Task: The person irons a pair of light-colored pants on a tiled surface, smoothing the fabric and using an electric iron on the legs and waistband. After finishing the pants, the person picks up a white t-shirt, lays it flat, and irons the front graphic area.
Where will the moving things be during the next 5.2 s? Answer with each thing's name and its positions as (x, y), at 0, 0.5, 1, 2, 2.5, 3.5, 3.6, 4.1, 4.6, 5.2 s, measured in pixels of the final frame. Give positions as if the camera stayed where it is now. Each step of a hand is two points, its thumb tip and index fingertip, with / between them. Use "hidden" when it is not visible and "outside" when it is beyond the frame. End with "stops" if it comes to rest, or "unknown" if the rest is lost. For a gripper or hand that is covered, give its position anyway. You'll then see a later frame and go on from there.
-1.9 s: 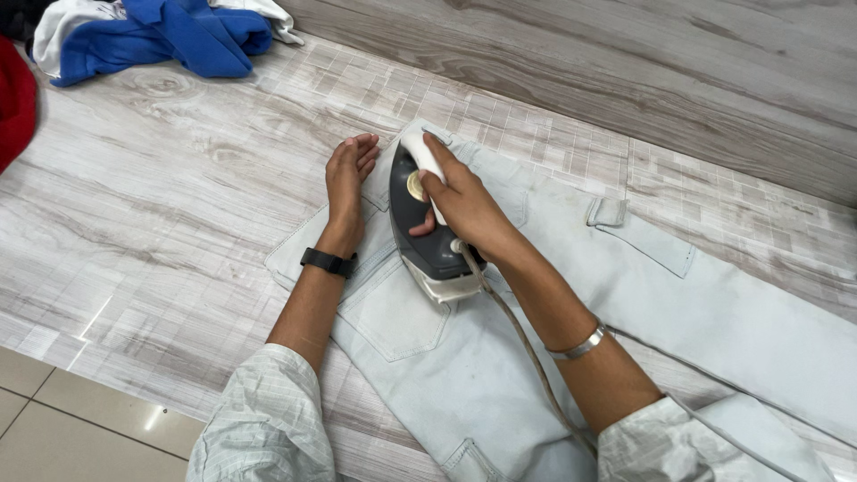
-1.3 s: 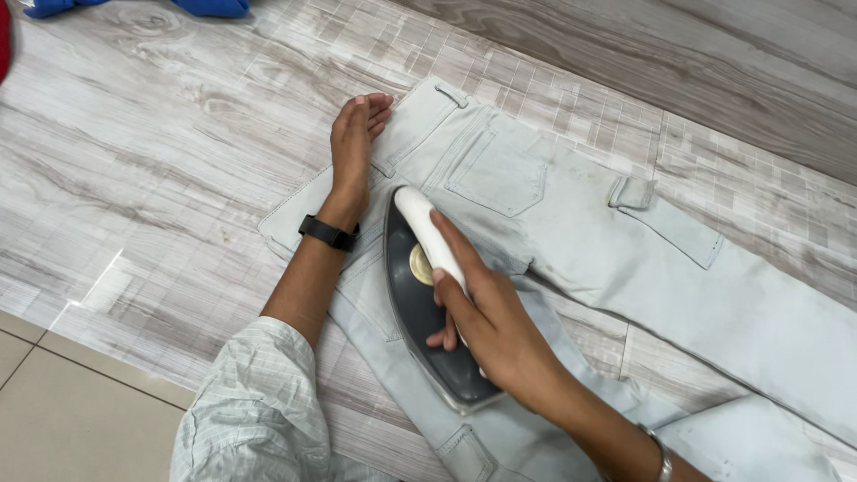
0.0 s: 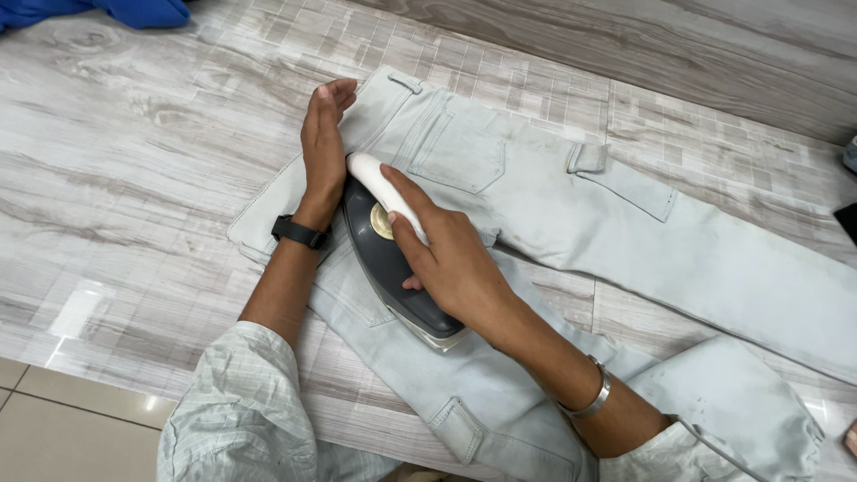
electric iron with white handle: (398, 250) (499, 307) (625, 202) (763, 244) (586, 202) (605, 202) (663, 205) (676, 205) (661, 150) (754, 198)
left hand: (323, 88)/(352, 83) (413, 126)/(410, 93) (471, 190)/(479, 150) (464, 187)/(475, 151) (429, 182)/(447, 146) (314, 171)/(337, 138) (314, 171)/(334, 140) (549, 156)/(560, 130) (552, 167)/(559, 135) (557, 170)/(563, 134)
right hand: (392, 216)/(384, 166) (506, 282)/(487, 236) (639, 166)/(643, 132) (785, 241)/(770, 203) (585, 201)/(574, 161) (595, 177)/(604, 165) (654, 175)/(664, 166) (674, 190)/(680, 180) (653, 111)/(668, 111) (764, 156)/(814, 165)

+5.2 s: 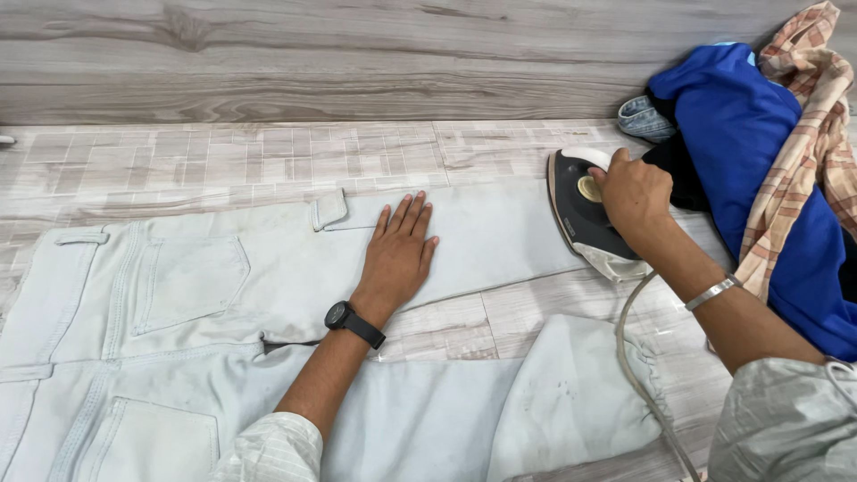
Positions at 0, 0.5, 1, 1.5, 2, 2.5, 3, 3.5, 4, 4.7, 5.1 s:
electric iron with white handle: (592, 208) (591, 268) (643, 295) (700, 280) (699, 287) stops
pale blue cargo pants: (301, 335) (301, 335) (301, 335) (301, 335) (351, 357) (343, 265) (344, 252) (347, 262) (365, 279) (445, 325) (705, 292)
left hand: (433, 237)/(426, 204) (432, 235)/(427, 202) (433, 236)/(426, 201) (420, 246)/(414, 211) (317, 385)/(277, 301) (302, 263)/(265, 229) (294, 257)/(264, 231) (284, 261)/(262, 236) (265, 252)/(250, 242) (312, 284)/(314, 257) (346, 162)/(344, 156)
right hand: (584, 174)/(619, 171) (623, 251)/(607, 229) (688, 274)/(668, 258) (653, 275)/(665, 234) (547, 371)/(528, 261) (514, 250)/(542, 185) (523, 236)/(545, 179) (537, 215)/(547, 181) (537, 259)/(565, 242) (622, 342)/(638, 302) (784, 315)/(820, 290)

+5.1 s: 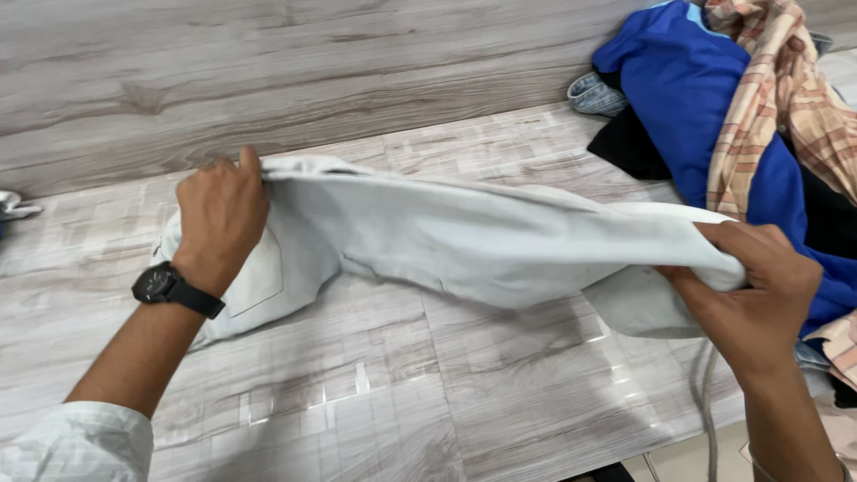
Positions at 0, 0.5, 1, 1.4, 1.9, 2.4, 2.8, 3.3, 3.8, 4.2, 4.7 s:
pale blue cargo pants: (442, 241) (701, 156) (787, 91) (817, 105) hidden hidden hidden hidden hidden hidden hidden
right hand: (659, 258)/(683, 227) outside (789, 215)/(828, 177) (675, 227)/(672, 207) (417, 361)/(397, 318) (189, 318)/(180, 283) (166, 310)/(165, 277) (164, 310)/(165, 276) (170, 310)/(169, 276) stops

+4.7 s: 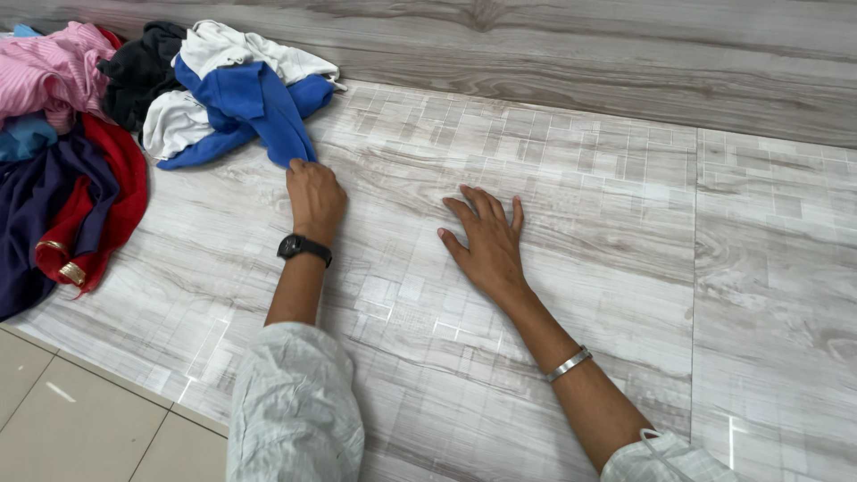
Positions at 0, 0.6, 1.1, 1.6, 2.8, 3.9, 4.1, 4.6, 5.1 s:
white graphic t-shirt: (248, 54) (259, 130) (260, 141) (262, 137) (407, 162) (532, 229) (575, 214) (713, 142) (770, 163)
royal blue garment: (252, 110) (254, 202) (274, 206) (274, 206) (274, 206) (274, 206) (369, 231) (371, 203) (246, 185)
left hand: (328, 182)/(318, 182) (318, 249)/(305, 264) (368, 150)/(346, 144) (297, 164)/(262, 155) (524, 140)/(531, 124) (570, 203)/(557, 173) (481, 226)/(459, 146) (316, 148)/(293, 133) (308, 122)/(244, 99)
right hand: (440, 233)/(448, 201) (440, 234)/(446, 204) (443, 237)/(448, 206) (445, 234)/(449, 203) (489, 196)/(508, 168) (566, 212)/(571, 179) (638, 161)/(639, 146) outside (834, 100)/(848, 66)

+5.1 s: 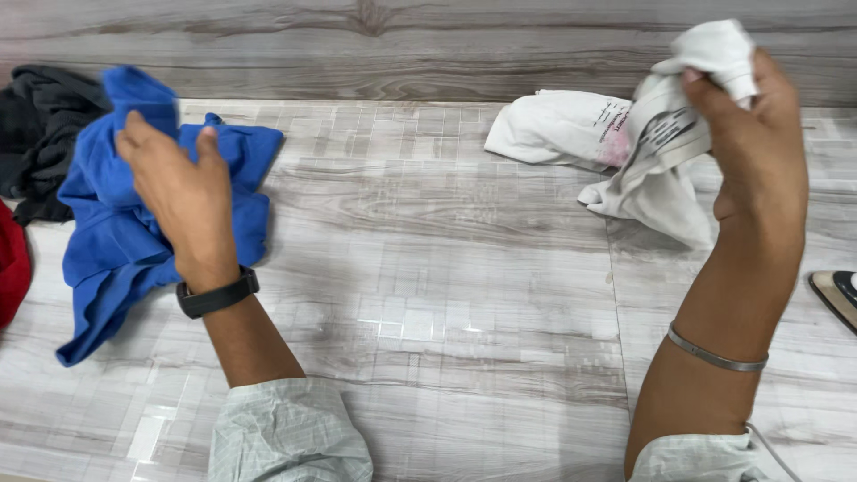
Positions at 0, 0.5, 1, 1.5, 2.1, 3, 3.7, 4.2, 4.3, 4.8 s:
white graphic t-shirt: (649, 141) (556, 238) (521, 195) (468, 166) (528, 133) (503, 162) (384, 187) (468, 248) (493, 229) (556, 224)
royal blue garment: (141, 208) (190, 202) stops
left hand: (211, 135)/(129, 114) (510, 269)/(525, 209) (493, 174)/(496, 137) (419, 107)/(418, 85) (430, 127)/(422, 101) (453, 196)/(404, 118) (220, 110)/(183, 75) (279, 121)/(183, 27) (368, 125)/(291, 15) (453, 221)/(454, 199)
right hand: (687, 81)/(694, 51) (556, 219)/(514, 151) (575, 157)/(568, 92) (514, 247)/(544, 213) (718, 64)/(679, 65) (626, 133)/(630, 103) (499, 271)/(492, 255) (715, 207)/(684, 158) (767, 140)/(767, 106) (619, 198)/(636, 175)

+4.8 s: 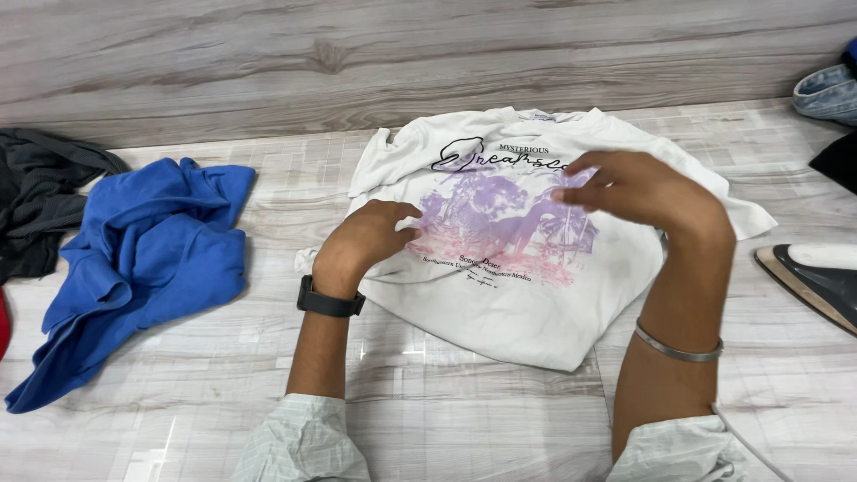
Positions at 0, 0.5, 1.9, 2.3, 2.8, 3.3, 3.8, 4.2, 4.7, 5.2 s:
white graphic t-shirt: (509, 228) (502, 229) (537, 210) (518, 199) (517, 205) (515, 202) (516, 203) (523, 202) (521, 225) (520, 229)
left hand: (416, 235)/(415, 215) (384, 232)/(384, 215) (440, 273)/(421, 235) (383, 246)/(364, 216) (395, 291)/(372, 301) (398, 290)/(394, 258) (387, 269)/(382, 251) (384, 280)/(380, 262) (378, 339)/(375, 312) (444, 288)/(429, 246)
right hand: (559, 197)/(574, 175) (531, 228)/(556, 195) (633, 224)/(640, 219) (647, 218)/(649, 191) (643, 236)/(641, 222) (609, 275)/(625, 208) (651, 222)/(641, 220) (673, 203)/(667, 193) (728, 186)/(696, 192) (646, 243)/(645, 218)

